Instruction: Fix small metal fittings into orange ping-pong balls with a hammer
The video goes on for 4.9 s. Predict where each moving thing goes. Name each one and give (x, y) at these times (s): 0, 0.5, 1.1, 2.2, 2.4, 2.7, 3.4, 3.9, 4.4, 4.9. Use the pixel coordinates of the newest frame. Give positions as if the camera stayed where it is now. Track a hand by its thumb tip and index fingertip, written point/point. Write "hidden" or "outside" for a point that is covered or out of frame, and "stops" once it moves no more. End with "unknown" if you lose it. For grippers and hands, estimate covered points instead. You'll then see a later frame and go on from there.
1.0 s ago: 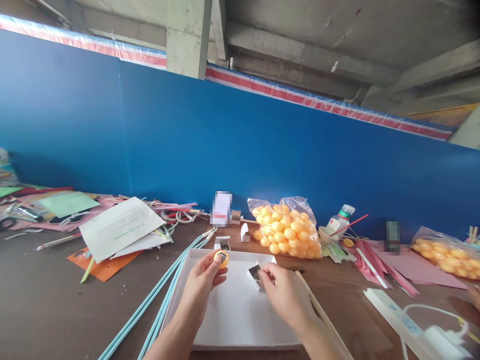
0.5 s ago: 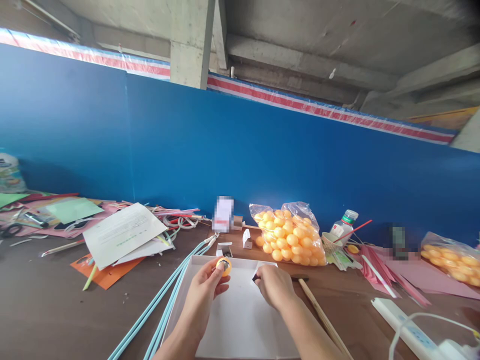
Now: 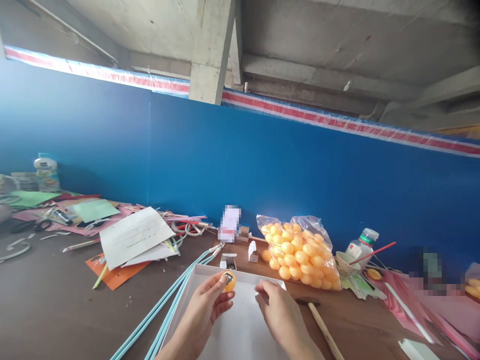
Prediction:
orange ping-pong ball with metal fitting: (228, 281) (234, 285) stops
left hand: (230, 275)/(231, 272) (235, 279)/(235, 272) (233, 282)/(238, 277) stops
right hand: (262, 294)/(257, 295) (253, 284)/(250, 284) (250, 285)/(245, 283) (251, 286)/(248, 287) (251, 285)/(245, 284) (249, 287)/(246, 289) (245, 288)/(243, 294) stops

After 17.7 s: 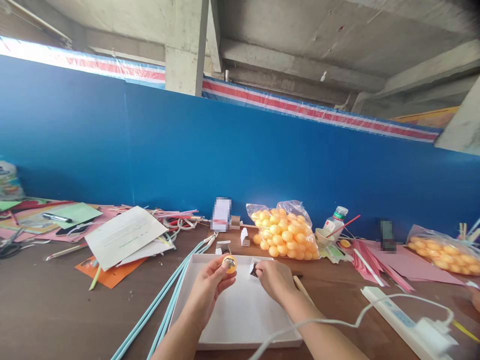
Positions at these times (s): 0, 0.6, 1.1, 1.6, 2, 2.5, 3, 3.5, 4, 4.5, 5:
right hand: (263, 270)/(262, 279) (263, 268)/(261, 273) (261, 269)/(261, 276) (262, 266)/(262, 275) (261, 261)/(261, 267) (259, 258)/(260, 262) (247, 265)/(246, 271) (243, 271)/(240, 277) stops

